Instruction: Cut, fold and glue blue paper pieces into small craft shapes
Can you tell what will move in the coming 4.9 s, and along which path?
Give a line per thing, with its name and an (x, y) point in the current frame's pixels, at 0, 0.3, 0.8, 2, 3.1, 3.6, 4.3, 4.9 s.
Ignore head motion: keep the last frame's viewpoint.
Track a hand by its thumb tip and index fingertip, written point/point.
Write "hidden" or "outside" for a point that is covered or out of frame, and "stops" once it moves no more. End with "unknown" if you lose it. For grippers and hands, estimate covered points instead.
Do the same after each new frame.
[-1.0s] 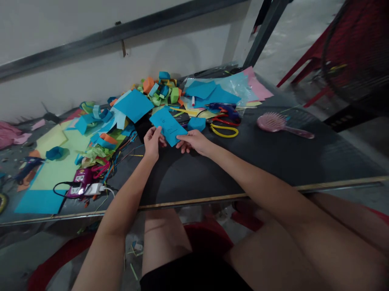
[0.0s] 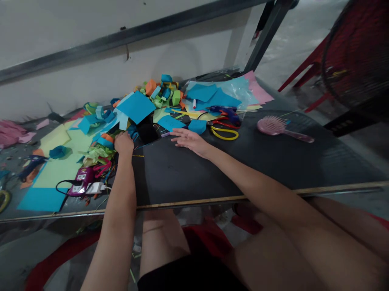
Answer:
long blue paper strip: hidden hidden hidden (177, 125) (169, 145) (164, 141) (166, 143) (162, 140)
scissors with yellow and red handles: (218, 129) (218, 129) (218, 129) (218, 129) (218, 129) (217, 129) (215, 129) (203, 117)
left hand: (128, 136)/(128, 133) (132, 135)/(124, 138) (123, 138)/(120, 134) (156, 128)/(158, 129) (158, 130)/(156, 123) (162, 132)/(163, 135) (163, 134)/(164, 134) (157, 130)/(157, 133)
right hand: (176, 140)/(171, 130) (176, 139)/(171, 133) (176, 141)/(171, 135) (183, 125)/(189, 135) (179, 136)/(184, 140) (201, 119)/(202, 124) (220, 132)/(223, 125) (198, 118)/(196, 126)

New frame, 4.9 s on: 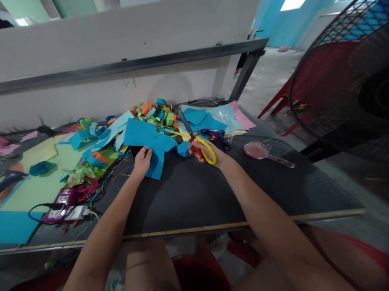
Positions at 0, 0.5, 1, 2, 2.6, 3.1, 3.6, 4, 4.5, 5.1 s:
long blue paper strip: (156, 160) (153, 157) (151, 156) (149, 154) (149, 154) (151, 155) (152, 155) (150, 154) stops
scissors with yellow and red handles: (196, 141) (190, 151) (186, 160) (189, 161) (189, 160) (190, 161) (184, 164) (180, 164) stops
left hand: (152, 150)/(151, 153) (148, 148)/(150, 150) (145, 146)/(147, 150) (143, 145)/(145, 150) (143, 144)/(145, 150) (144, 144)/(145, 149) (148, 145)/(149, 150) (147, 145)/(147, 149) (146, 145)/(145, 147) (141, 146)/(141, 147)
right hand: (191, 142)/(190, 149) (191, 145)/(185, 162) (184, 150)/(185, 172) (189, 148)/(189, 172) (188, 149)/(189, 172) (188, 149)/(188, 171) (181, 154)/(179, 177) (177, 156)/(175, 174) (175, 154)/(174, 173) (173, 158)/(176, 174)

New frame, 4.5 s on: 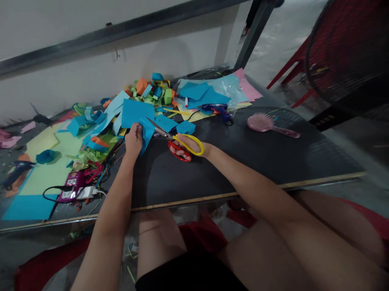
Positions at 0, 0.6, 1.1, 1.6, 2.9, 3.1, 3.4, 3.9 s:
long blue paper strip: (147, 134) (146, 135) (146, 137) (149, 135) (150, 135) (150, 136) (151, 137) (155, 139)
left hand: (143, 126)/(142, 129) (138, 128)/(139, 129) (138, 129)/(138, 127) (140, 128)/(141, 129) (143, 129)/(145, 130) (143, 129)/(144, 130) (144, 130)/(145, 131) (148, 133)/(148, 133)
right hand: (173, 133)/(173, 152) (171, 137)/(175, 153) (167, 144)/(179, 152) (172, 136)/(179, 149) (170, 139)/(176, 153) (171, 139)/(175, 154) (174, 138)/(174, 155) (172, 135)/(174, 155)

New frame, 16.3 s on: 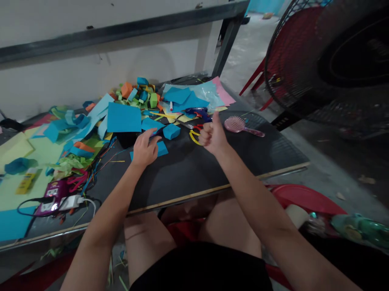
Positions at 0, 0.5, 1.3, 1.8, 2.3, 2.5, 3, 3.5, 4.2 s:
long blue paper strip: (152, 151) (152, 151) (155, 150) (152, 148) (152, 136) (151, 135) (152, 129) (154, 127) (156, 133)
left hand: (156, 141)/(160, 136) (150, 135)/(152, 130) (157, 150)/(154, 137) (155, 147)/(154, 143) (143, 133)/(139, 131) (138, 129)/(135, 128) (138, 129)/(137, 131) (144, 130)/(139, 129) (154, 134)/(151, 140)

